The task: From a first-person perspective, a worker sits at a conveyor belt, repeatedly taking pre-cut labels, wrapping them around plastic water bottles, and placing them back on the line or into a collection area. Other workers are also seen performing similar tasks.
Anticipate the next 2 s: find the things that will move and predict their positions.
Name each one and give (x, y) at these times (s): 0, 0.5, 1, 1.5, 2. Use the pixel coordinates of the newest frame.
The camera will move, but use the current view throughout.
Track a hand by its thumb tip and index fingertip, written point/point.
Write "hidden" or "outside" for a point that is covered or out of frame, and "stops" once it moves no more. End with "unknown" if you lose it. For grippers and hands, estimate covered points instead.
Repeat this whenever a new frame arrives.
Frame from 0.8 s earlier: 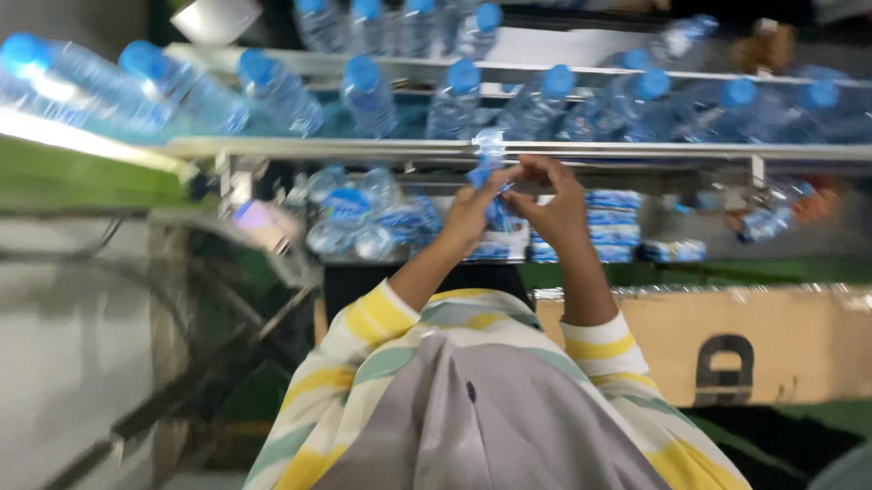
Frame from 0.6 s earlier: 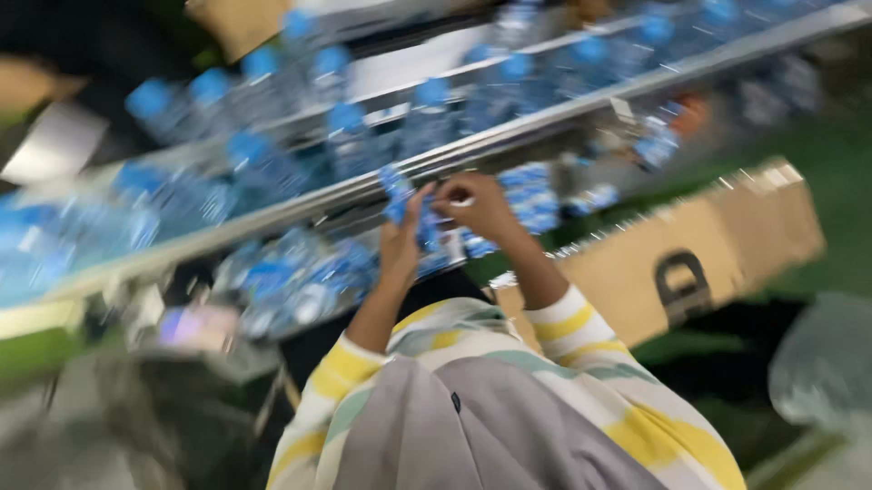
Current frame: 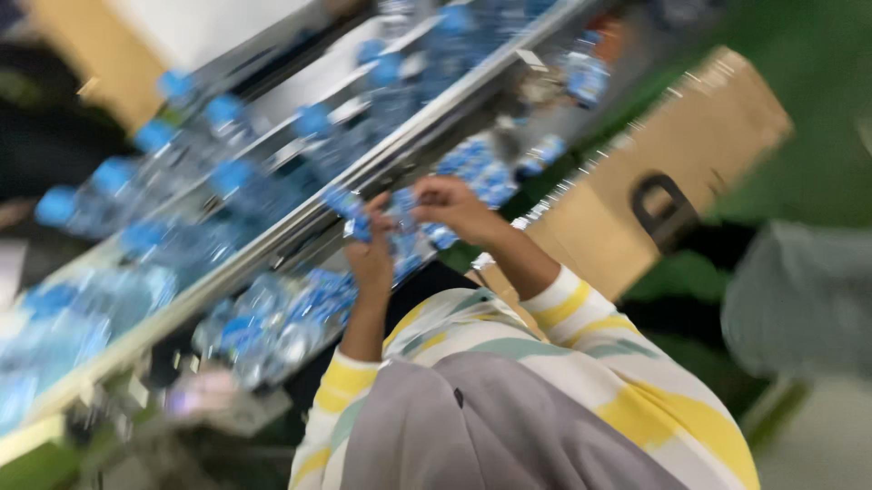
bunch of blue bottle labels: (349, 214) (341, 222) (357, 216) (389, 168) (424, 139)
single blue bottle label: (403, 208) (389, 80) (406, 52) (410, 154) (455, 127)
left hand: (374, 220)/(381, 207) (360, 232)/(376, 206) (376, 225)/(392, 204) (411, 180)/(421, 167) (445, 155)/(461, 145)
right hand: (405, 214)/(407, 196) (378, 80)/(371, 65) (385, 78)/(389, 24) (431, 138)/(434, 126) (468, 122)/(464, 113)

